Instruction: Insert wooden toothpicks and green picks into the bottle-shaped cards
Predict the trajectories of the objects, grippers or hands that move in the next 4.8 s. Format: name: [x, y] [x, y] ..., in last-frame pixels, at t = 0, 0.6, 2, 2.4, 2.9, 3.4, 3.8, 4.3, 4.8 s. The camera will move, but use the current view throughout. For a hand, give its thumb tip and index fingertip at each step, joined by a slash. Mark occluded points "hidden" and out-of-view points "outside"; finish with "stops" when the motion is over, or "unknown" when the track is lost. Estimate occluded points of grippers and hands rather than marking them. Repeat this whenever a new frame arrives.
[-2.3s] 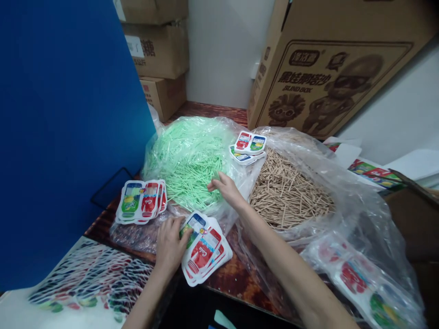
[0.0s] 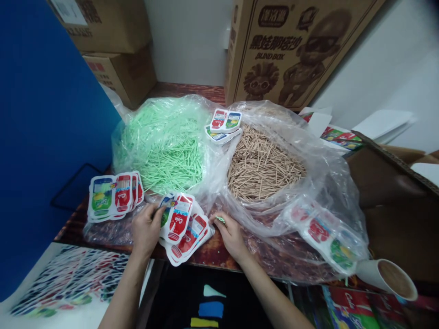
bottle-shaped green and red card: [176, 216] [172, 216] [214, 243] [219, 243] [218, 234] [218, 234] [224, 232] [221, 231] [213, 230]
small bunch of green picks: [220, 219] [220, 220] [228, 191] [219, 204] hidden hidden hidden hidden hidden
left hand: [164, 208]/[163, 212] [162, 207]/[163, 210] [200, 225]/[205, 227] [205, 223]/[211, 220] [211, 235]/[210, 229] [216, 230]/[216, 231] [230, 235]/[224, 234] [228, 231]/[222, 238] [219, 230]/[213, 232]
right hand: [215, 220]/[211, 224] [215, 220]/[210, 224] [230, 183]/[228, 187] [215, 208]/[209, 202] [225, 223]/[212, 214] [229, 220]/[238, 232] [233, 216]/[242, 231] [262, 189]/[263, 195] [268, 188]/[264, 185]

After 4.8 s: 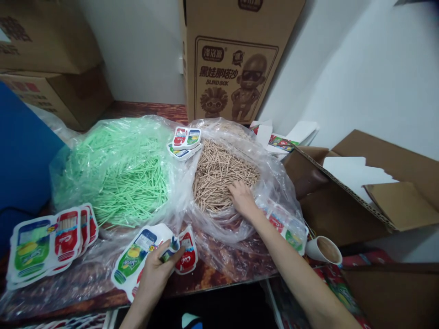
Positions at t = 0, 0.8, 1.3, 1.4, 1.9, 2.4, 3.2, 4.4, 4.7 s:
bottle-shaped green and red card: [181, 250] [174, 255] [173, 256] [174, 256] [182, 247] [187, 256] [162, 250] stops
small bunch of wooden toothpicks: hidden hidden [233, 173] [233, 172] hidden hidden [208, 241] [205, 244] [205, 245]
left hand: [185, 249]/[182, 253] [181, 254]/[174, 259] [178, 252]/[175, 257] [179, 252]/[177, 256] [186, 245]/[186, 225] [189, 247]/[192, 242] [165, 242]/[164, 230] [161, 244]/[159, 237] [162, 247]/[161, 240]
right hand: [232, 195]/[228, 192] [230, 174]/[228, 175] [228, 170]/[231, 170] [229, 168]/[232, 168] [204, 233]/[205, 238] [195, 272]/[191, 270] [203, 242]/[199, 244] [201, 245]/[195, 248] [200, 244]/[195, 248]

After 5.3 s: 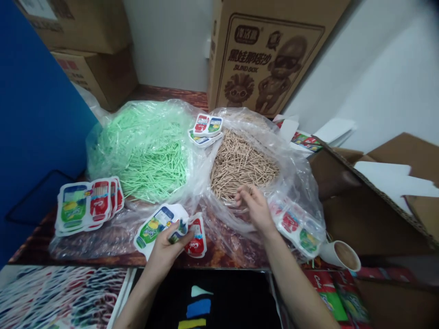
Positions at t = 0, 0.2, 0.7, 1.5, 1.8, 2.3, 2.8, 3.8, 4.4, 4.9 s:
bottle-shaped green and red card: [185, 232] [188, 235] [190, 235] [201, 234] [200, 237] [179, 231] [186, 228] [185, 222] [194, 228] [201, 235]
small bunch of wooden toothpicks: [241, 195] [259, 183] [245, 188] [208, 200] [212, 201] [226, 224] [227, 225] [225, 225] [226, 225] [229, 207]
right hand: [242, 190]/[240, 191] [258, 176]/[257, 180] [254, 177]/[252, 178] [208, 187]/[207, 190] [212, 190]/[212, 192] [222, 221]/[217, 223] [222, 225]/[216, 227] [221, 225]/[216, 227] [221, 225]/[216, 227] [234, 196]/[231, 197]

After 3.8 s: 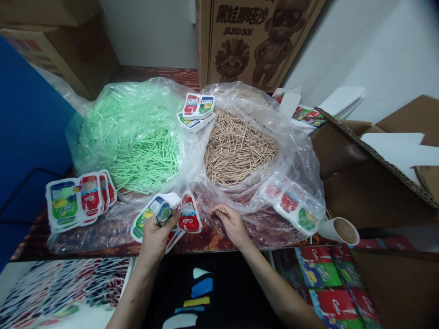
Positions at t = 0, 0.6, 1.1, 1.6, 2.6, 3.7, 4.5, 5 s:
bottle-shaped green and red card: [178, 212] [187, 217] [195, 223] hidden [157, 221] [77, 205] [77, 205] [74, 208]
small bunch of wooden toothpicks: [221, 211] [222, 211] [220, 194] [205, 195] hidden hidden hidden hidden
left hand: [178, 214]/[176, 207] [186, 219]/[186, 216] [194, 223]/[191, 227] unknown
right hand: [217, 211]/[212, 214] [216, 211]/[212, 214] [225, 182]/[222, 183] [199, 196]/[200, 202] [174, 215]/[165, 217] [159, 203]/[157, 206] unknown

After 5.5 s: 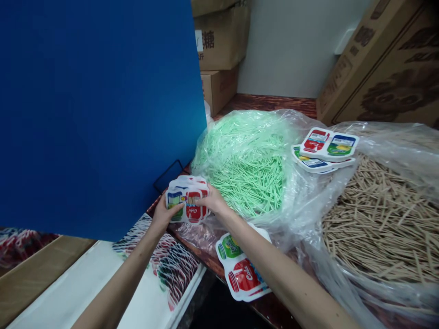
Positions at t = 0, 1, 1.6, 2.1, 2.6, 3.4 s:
stack of filled bottle-shaped cards: [187, 198] [191, 215] [188, 219] [190, 227] [190, 220] [189, 218]
left hand: [185, 203]/[176, 190] [192, 231]/[182, 203] [190, 232]/[182, 208] [191, 235]/[185, 216] [191, 231]/[185, 213] [191, 230]/[186, 212]
right hand: [195, 203]/[196, 190] [199, 235]/[204, 193] [196, 236]/[195, 200] [198, 234]/[196, 217] [201, 236]/[199, 197] [201, 232]/[197, 224]

